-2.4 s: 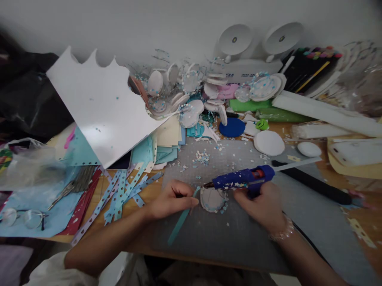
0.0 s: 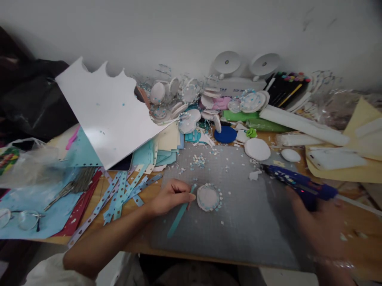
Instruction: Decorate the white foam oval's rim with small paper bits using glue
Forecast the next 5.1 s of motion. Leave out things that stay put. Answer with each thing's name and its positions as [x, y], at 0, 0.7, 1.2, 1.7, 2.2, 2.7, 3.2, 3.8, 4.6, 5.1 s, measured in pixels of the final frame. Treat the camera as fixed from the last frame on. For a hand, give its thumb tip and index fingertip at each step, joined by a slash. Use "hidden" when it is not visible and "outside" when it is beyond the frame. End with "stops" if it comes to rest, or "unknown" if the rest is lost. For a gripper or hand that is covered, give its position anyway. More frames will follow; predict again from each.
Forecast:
blue hot glue gun: [301, 187] [272, 174] stops
teal tweezers: [181, 211] [182, 211] [186, 210] [191, 208] [262, 167] [248, 173] [238, 175] [237, 176] [235, 177] [231, 176]
white foam oval with decorated wire rim: [208, 198] [208, 198] [208, 198] [208, 198] [208, 198] [205, 189] [206, 199] stops
right hand: [289, 188]/[297, 184] [264, 181]/[273, 179] [255, 214]/[251, 206] [191, 198]/[184, 196] [244, 166]/[247, 166] [238, 175]/[238, 175] [228, 178]/[228, 180] [226, 179]/[226, 182] [224, 181]/[224, 182] [223, 178]/[221, 180]

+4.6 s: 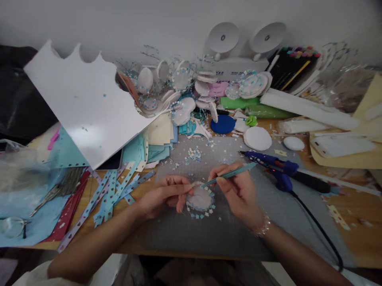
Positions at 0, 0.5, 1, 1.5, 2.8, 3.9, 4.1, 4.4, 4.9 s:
teal tweezers: [232, 173] [227, 172] [225, 172] [227, 164] [223, 172] [217, 175] [218, 174] [220, 171] [222, 175]
white foam oval with decorated wire rim: [200, 199] [200, 199] [201, 200] [201, 201] [200, 198] [200, 212] stops
left hand: [192, 184]/[192, 195] [193, 184]/[192, 195] [192, 185]/[192, 195] [193, 187]/[193, 197] [196, 193]/[205, 188] [194, 186]/[195, 180] [192, 182]/[193, 188] stops
right hand: [218, 178]/[219, 179] [218, 176]/[216, 177] [220, 175]/[216, 176] [220, 167]/[223, 164] [209, 171]/[216, 173] [211, 177]/[218, 177] [211, 176]/[218, 176] [215, 173]/[222, 173] [213, 179]/[220, 177]

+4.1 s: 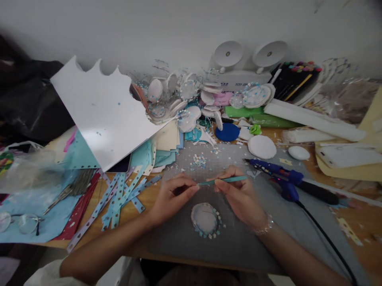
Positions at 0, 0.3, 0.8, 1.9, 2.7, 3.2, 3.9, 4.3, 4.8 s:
blue hot glue gun: [279, 173] [279, 173] [279, 173] [279, 173] [279, 173] [262, 173] [243, 174] [239, 176] [236, 178]
teal tweezers: [223, 180] [226, 177] [228, 182] [238, 181] [189, 211] [186, 207] [188, 209] stops
left hand: [198, 188]/[199, 194] [199, 189]/[198, 194] [197, 189]/[197, 195] [194, 188]/[194, 199] [192, 189]/[182, 201] [195, 188]/[182, 199] [197, 191]/[185, 203] stops
right hand: [217, 182]/[223, 182] [221, 180]/[228, 180] [219, 185]/[225, 183] [223, 180]/[230, 182] [205, 214]/[196, 211] unknown

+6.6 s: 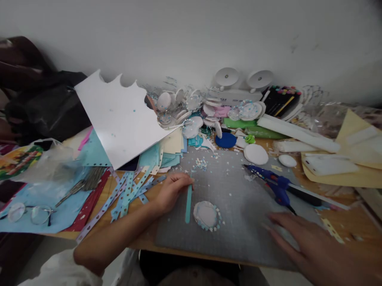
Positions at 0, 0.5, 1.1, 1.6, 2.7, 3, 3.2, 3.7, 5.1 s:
teal tweezers: [189, 200] [191, 201] [236, 171] [233, 174] stops
white foam oval with decorated wire rim: [206, 214] [206, 214] [206, 214] [202, 201] stops
left hand: [194, 181]/[190, 191] [190, 181]/[191, 186] [203, 196]/[198, 207] [203, 187]/[193, 197] [200, 181]/[191, 192] stops
right hand: [274, 231]/[270, 221] [190, 195]/[182, 200] [231, 171]/[233, 171] [229, 173]/[231, 175] stops

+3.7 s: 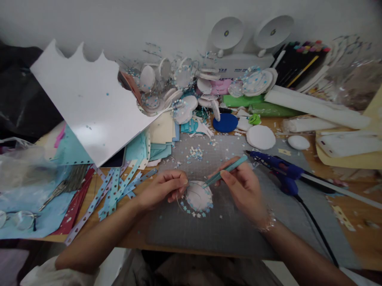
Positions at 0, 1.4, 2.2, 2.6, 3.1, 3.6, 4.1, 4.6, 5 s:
teal tweezers: [226, 171] [228, 171] [228, 167] [223, 173] [219, 175] [219, 176] [226, 170] [226, 168] [222, 169]
white foam oval with decorated wire rim: [198, 196] [198, 197] [199, 199] [199, 200] [198, 200] [199, 201] [198, 199] [195, 182] [195, 176]
left hand: [189, 179]/[180, 192] [190, 179]/[179, 193] [189, 182]/[179, 194] [189, 183]/[178, 195] [190, 183]/[179, 196] [190, 184]/[180, 197] [188, 182]/[178, 194] [181, 171]/[176, 184] [183, 167]/[183, 178]
right hand: [221, 171]/[222, 171] [222, 170]/[225, 171] [227, 167]/[226, 166] [222, 172]/[221, 172] [218, 172]/[217, 173] [217, 173]/[217, 174] [226, 166]/[226, 166] [219, 167]/[218, 171] [207, 172]/[207, 176]

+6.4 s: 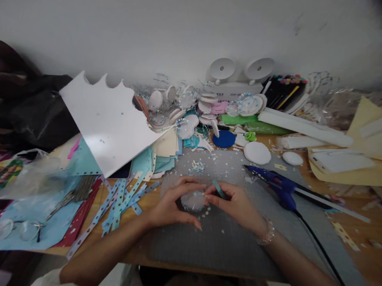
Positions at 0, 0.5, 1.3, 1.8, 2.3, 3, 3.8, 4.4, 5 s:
teal tweezers: [218, 189] [223, 183] [203, 202] [202, 209] [204, 208] [204, 207] [225, 185] [230, 181] [234, 188]
white foam oval with decorated wire rim: [194, 201] [192, 196] [189, 202] [188, 201] [188, 198] [188, 198] [198, 195] [204, 194] [203, 179]
left hand: [202, 233]/[207, 188] [201, 226]/[203, 185] [203, 226]/[198, 190] [202, 222]/[197, 190] [203, 221]/[195, 186] [202, 226]/[195, 185] [184, 199]/[194, 172] [183, 178]/[188, 180] [192, 193]/[193, 193]
right hand: [206, 196]/[206, 198] [211, 185]/[207, 183] [195, 214]/[197, 202] [200, 215]/[192, 203] [201, 212]/[193, 206] [201, 212]/[193, 205] [212, 189]/[210, 186] [218, 185]/[216, 182] [215, 187]/[216, 182]

